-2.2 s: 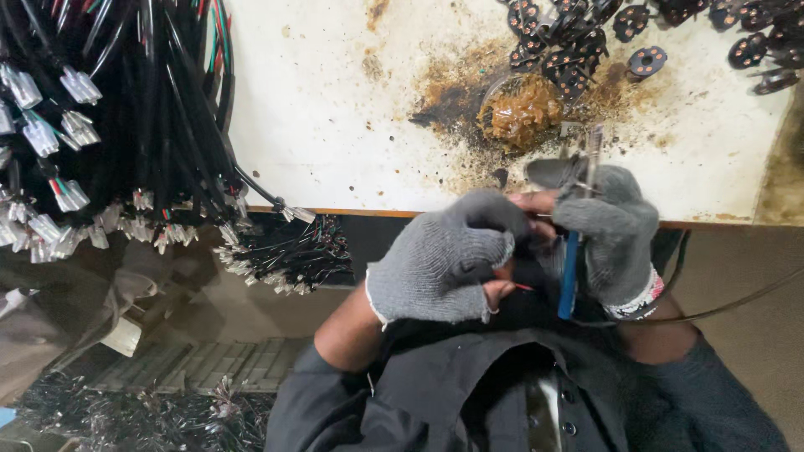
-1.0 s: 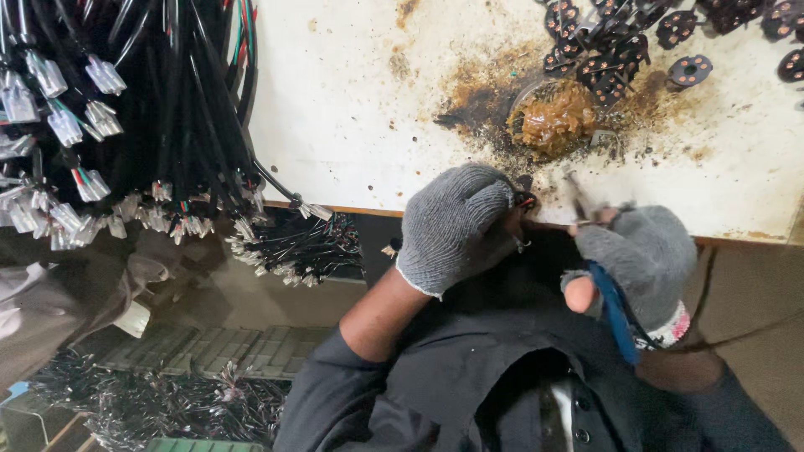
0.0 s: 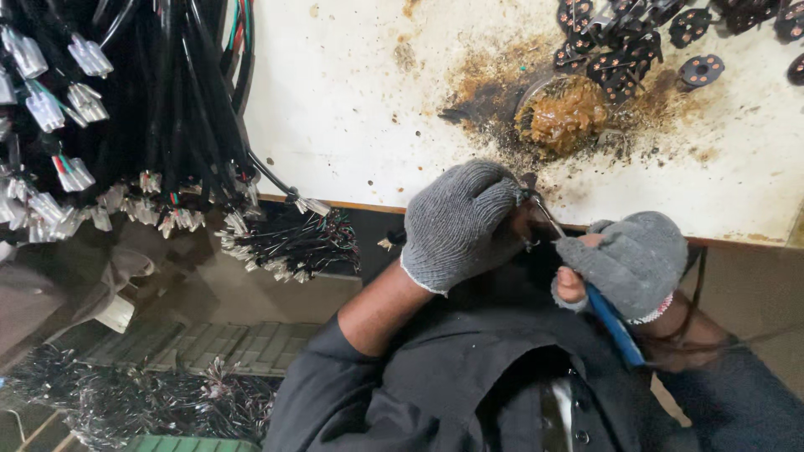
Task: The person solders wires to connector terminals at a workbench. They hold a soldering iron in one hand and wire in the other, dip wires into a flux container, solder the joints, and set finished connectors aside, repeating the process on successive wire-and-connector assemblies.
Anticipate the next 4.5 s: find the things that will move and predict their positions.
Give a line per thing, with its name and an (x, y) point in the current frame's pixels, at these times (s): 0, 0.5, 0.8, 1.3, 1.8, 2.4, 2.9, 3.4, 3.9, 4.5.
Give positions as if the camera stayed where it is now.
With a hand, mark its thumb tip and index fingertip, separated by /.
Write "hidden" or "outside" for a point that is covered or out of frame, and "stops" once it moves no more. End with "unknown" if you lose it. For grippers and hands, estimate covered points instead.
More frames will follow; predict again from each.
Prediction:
blue-handled soldering iron: (585, 279) (577, 278) (582, 277) (628, 234) (597, 232) (752, 140) (770, 127) (707, 183) (734, 202) (757, 220)
black cable with round connector: (523, 211) (526, 210) (525, 209) (526, 209) (527, 203) (532, 39) outside outside outside outside
round black connector: (701, 70) (701, 70) (701, 70) (701, 70) (701, 70) (701, 70) (706, 75) (621, 167) (635, 178) (658, 175)
pile of round black connectors: (647, 31) (647, 31) (647, 31) (647, 31) (647, 31) (647, 31) (647, 31) (647, 31) (647, 31) outside
left hand: (523, 219)/(519, 196) (523, 214)/(519, 196) (522, 220)/(514, 196) (523, 220)/(511, 202) (522, 209)/(516, 199) (519, 138)/(496, 60) (537, 252)/(531, 235) (534, 258)/(527, 232) (490, 91)/(508, 45) outside
right hand: (560, 265)/(560, 252) (555, 273)/(553, 257) (557, 265)/(560, 251) (579, 215)/(598, 197) (550, 216)/(548, 201) (677, 107)/(732, 81) (706, 101)/(715, 88) (621, 176)/(670, 156) (639, 175)/(693, 177) (668, 179)/(687, 188)

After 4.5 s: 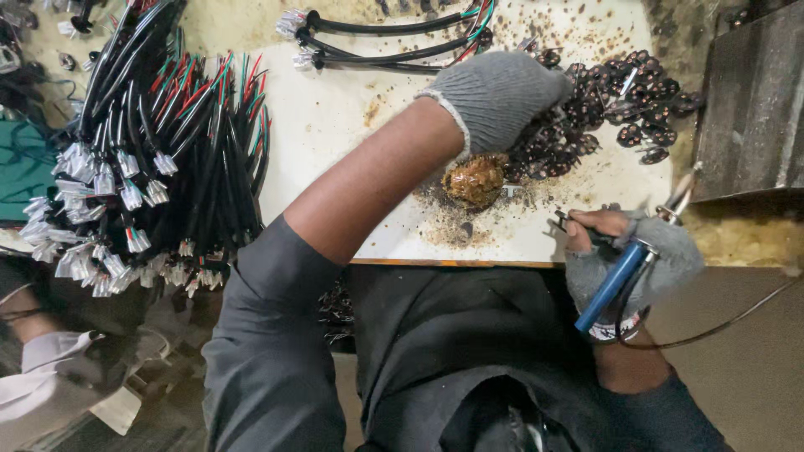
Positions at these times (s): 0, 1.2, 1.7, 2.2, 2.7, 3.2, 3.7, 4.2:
blue-handled soldering iron: (639, 249) (649, 268) (573, 249) (546, 246) (508, 275) (535, 260) stops
round black connector: (562, 222) (569, 238) (523, 248) (504, 237) (496, 238) (490, 236) (493, 237) (495, 241)
pile of round black connectors: (590, 107) (595, 177) (571, 168) stops
left hand: (520, 105)/(550, 92) (666, 123)/(703, 93) (448, 255)/(456, 230) (455, 263)/(452, 265) (451, 277)/(449, 264) (450, 280)/(450, 270) (443, 279)/(447, 289) (447, 273)/(451, 294)
right hand: (571, 225)/(586, 230) (573, 242)/(579, 237) (530, 250)/(535, 236) (510, 241)/(514, 230) (499, 275)/(495, 264) (484, 247)/(499, 245) (489, 249)/(496, 238) (502, 253)/(500, 238)

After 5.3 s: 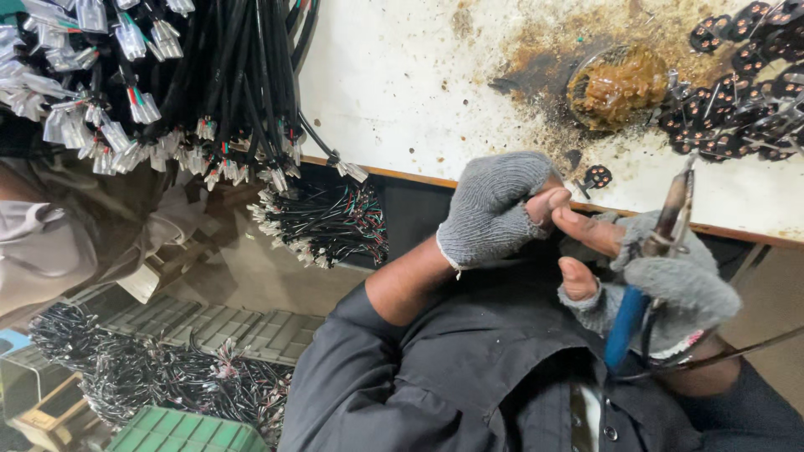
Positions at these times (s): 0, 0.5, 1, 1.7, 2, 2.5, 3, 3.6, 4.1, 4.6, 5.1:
blue-handled soldering iron: (647, 270) (696, 268) (662, 205) (663, 204) (663, 205) (661, 202) (663, 204) (666, 198) (651, 204) (782, 271) (698, 262)
black cable with red and green wires: hidden hidden hidden hidden hidden hidden hidden hidden (284, 57) (541, 264) (558, 256)
left hand: (566, 195)/(555, 203) (568, 199)/(559, 215) (565, 200)/(555, 223) (420, 167)/(407, 161) (264, 112)/(230, 110) (272, 111)/(234, 91) (177, 178)/(165, 203) (248, 181)/(179, 197) (307, 80)/(260, 43) (494, 290)/(491, 263) (569, 259)/(563, 253)
right hand: (565, 266)/(568, 220) (590, 259)/(590, 233) (615, 188)/(613, 176) (587, 195)/(607, 188) (580, 196)/(604, 181) (581, 196)/(608, 170) (576, 197)/(601, 177) (584, 195)/(604, 177) (587, 195)/(602, 178) (610, 259)/(618, 244) (591, 268)/(603, 255)

